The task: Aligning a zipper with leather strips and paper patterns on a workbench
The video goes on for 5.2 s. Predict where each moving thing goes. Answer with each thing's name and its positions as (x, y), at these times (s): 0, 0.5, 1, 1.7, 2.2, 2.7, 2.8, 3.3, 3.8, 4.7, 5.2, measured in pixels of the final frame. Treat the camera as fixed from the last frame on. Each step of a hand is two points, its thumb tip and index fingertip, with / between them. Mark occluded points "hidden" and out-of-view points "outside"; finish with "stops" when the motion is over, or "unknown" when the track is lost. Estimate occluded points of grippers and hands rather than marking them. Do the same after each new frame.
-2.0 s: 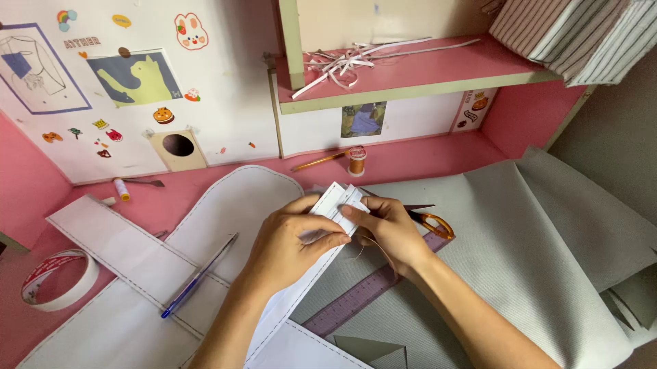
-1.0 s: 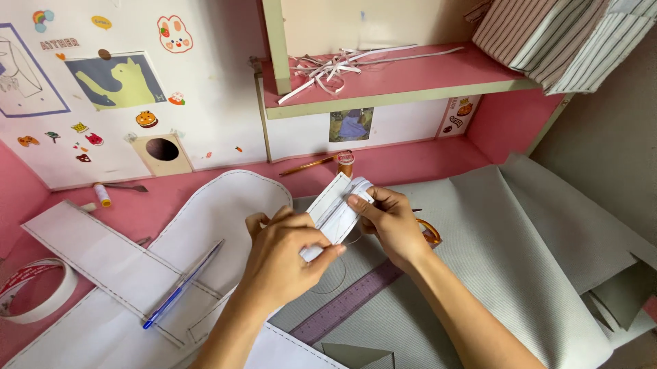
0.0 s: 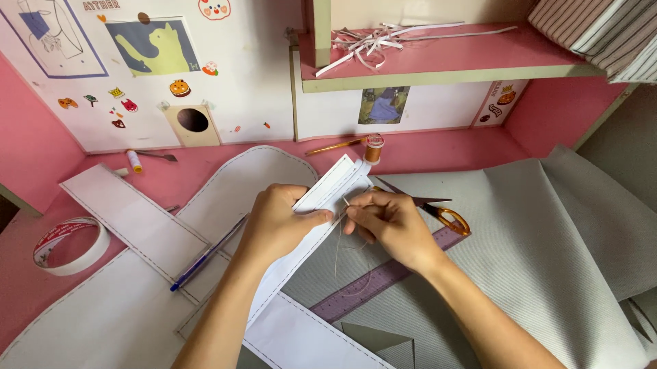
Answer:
white zipper with grey-green paper-backed leather strips: (300, 244) (300, 243) (312, 234) (349, 204) (357, 206) (320, 243) (320, 246) (316, 239) (312, 244) (300, 240) (304, 243)
sewing needle with thread: (346, 205) (344, 207) (342, 212) (352, 225) (359, 217) hidden hidden hidden hidden (368, 200) (378, 220)
left hand: (326, 215)/(318, 215) (331, 205)/(317, 218) (330, 206)/(317, 219) (335, 197)/(346, 194) (335, 205)/(347, 202) (342, 227)/(315, 236) (340, 225)/(316, 236) (350, 207)/(342, 216) (339, 220)/(332, 224) (342, 205)/(331, 213) (346, 215)/(334, 218)
right hand: (351, 213)/(345, 213) (351, 210)/(340, 213) (348, 212)/(338, 216) (346, 208)/(337, 209) (368, 191)/(362, 176) (365, 203)/(350, 204) (361, 198)/(350, 200) (357, 199)/(346, 211) (394, 184)/(392, 184) (359, 196)/(351, 199) (358, 207)/(356, 208)

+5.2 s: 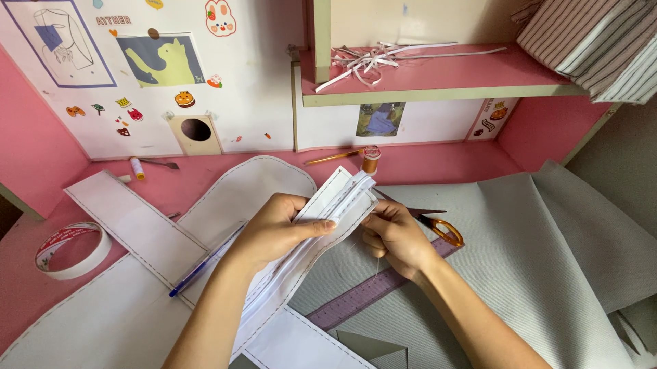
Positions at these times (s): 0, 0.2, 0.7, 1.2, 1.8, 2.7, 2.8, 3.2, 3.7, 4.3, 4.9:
white zipper with grey-green paper-backed leather strips: (303, 251) (300, 249) (304, 249) (293, 248) (304, 248) (337, 224) (332, 220) (306, 245) (340, 212) (327, 234) (328, 234)
sewing needle with thread: (374, 231) (377, 202) (384, 198) (375, 192) (341, 219) (356, 236) (357, 238) (364, 246) (361, 209) (349, 210) (351, 211)
left hand: (343, 225)/(332, 227) (337, 223)/(322, 230) (335, 228)/(322, 233) (314, 223)/(305, 212) (322, 223)/(318, 218) (334, 228)/(332, 238) (333, 226)/(329, 236) (329, 220)/(307, 203) (354, 233)/(343, 200) (340, 211)/(344, 205) (338, 212)/(341, 210)
right hand: (355, 217)/(353, 218) (377, 195)/(370, 202) (380, 201)/(371, 204) (385, 189)/(376, 187) (345, 224)/(341, 233) (349, 222)/(342, 231) (348, 221)/(342, 228) (352, 210)/(344, 217) (370, 202)/(360, 206) (350, 211)/(342, 216) (351, 211)/(340, 214)

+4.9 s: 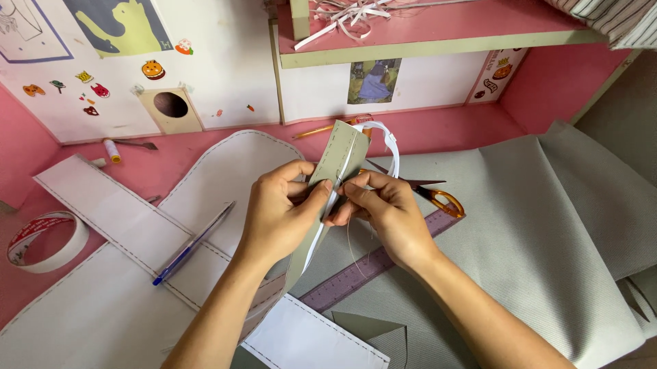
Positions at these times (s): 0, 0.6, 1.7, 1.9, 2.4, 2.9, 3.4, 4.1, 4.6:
white zipper with grey-green paper-backed leather strips: (316, 213) (319, 214) (329, 192) (330, 195) (303, 233) (302, 234) (303, 236) (292, 248) (288, 248)
sewing needle with thread: (341, 187) (344, 182) (346, 186) (356, 188) hidden hidden hidden (330, 196) (327, 195)
left hand: (327, 188)/(330, 186) (334, 186)/(337, 183) (334, 191)/(336, 188) (341, 194)/(345, 182) (339, 202)/(333, 195) (334, 207)/(323, 211) (347, 201)/(332, 212) (329, 214)/(325, 204) (321, 209)/(317, 205)
right hand: (340, 187)/(329, 191) (351, 185)/(340, 192) (344, 185)/(336, 192) (347, 184)/(340, 189) (339, 191)/(333, 194) (342, 199)/(337, 200) (342, 202)/(339, 198) (334, 197)/(332, 194) (330, 199)/(330, 195)

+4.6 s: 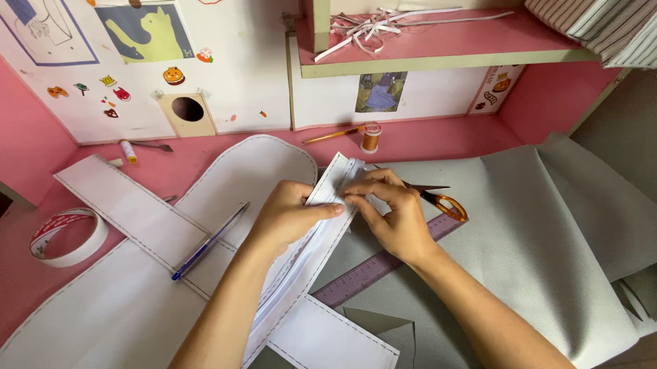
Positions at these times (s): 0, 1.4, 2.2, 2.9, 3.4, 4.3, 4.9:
white zipper with grey-green paper-backed leather strips: (303, 246) (294, 224) (303, 224) (335, 228) (350, 204) (352, 199) (414, 222)
sewing needle with thread: (344, 195) (400, 161) (353, 201) (403, 212) (426, 215) (440, 192) hidden
left hand: (335, 209)/(330, 206) (326, 186)/(317, 180) (333, 180)/(325, 184) (340, 222)/(330, 215) (323, 241)/(307, 223) (326, 222)/(319, 218) (342, 183)/(361, 185)
right hand: (346, 199)/(346, 195) (402, 158)/(404, 157) (358, 208)/(347, 201) (385, 162)/(385, 168) (417, 145)/(421, 155) (422, 141)/(430, 157) (380, 149)/(357, 181)

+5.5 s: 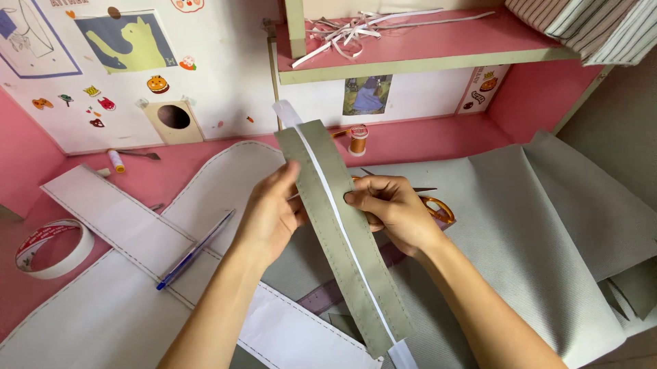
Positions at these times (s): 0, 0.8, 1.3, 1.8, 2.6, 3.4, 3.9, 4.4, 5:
white zipper with grey-green paper-backed leather strips: (342, 232) (343, 243) (343, 247) (341, 256) (338, 251) (345, 233) (342, 232) stops
left hand: (298, 156)/(310, 156) (320, 175)/(321, 180) (311, 185)/(312, 190) (294, 174)/(305, 179) (320, 188)/(311, 178) (330, 211)/(308, 168) (330, 207)/(305, 159) stops
right hand: (344, 195)/(345, 199) (343, 194)/(347, 198) (344, 198)/(345, 194) (355, 187)/(356, 187) (332, 200)/(336, 201) (341, 191)/(347, 191) (340, 189)/(345, 189) (345, 187)/(346, 193) (343, 188)/(343, 195)

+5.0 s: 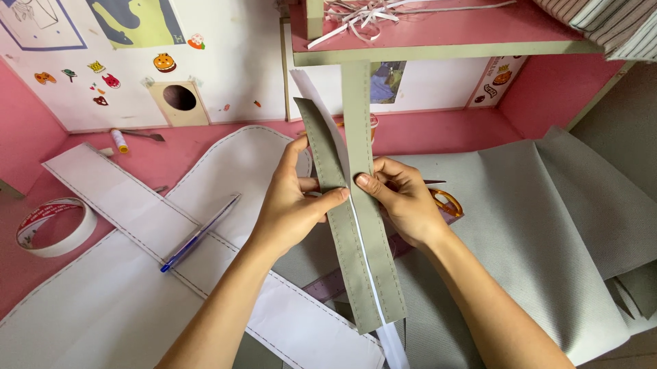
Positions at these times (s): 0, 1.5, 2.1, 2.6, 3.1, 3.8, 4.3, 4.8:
white zipper with grey-green paper-backed leather strips: (355, 215) (333, 195) (310, 178) (334, 189) (338, 190) (332, 193) (319, 197) (306, 186)
left hand: (346, 193)/(320, 140) (335, 176)/(295, 129) (302, 148)/(263, 121) (339, 187)/(336, 173) (349, 206)/(348, 194) (354, 184)/(341, 197) (332, 164)/(325, 178) (321, 150)/(313, 161)
right hand: (355, 175)/(355, 183) (341, 219)/(341, 222) (350, 181)/(344, 207) (343, 192)/(344, 205) (341, 187)/(342, 201) (332, 203)/(345, 213) (336, 230)/(350, 237) (343, 234)/(352, 239)

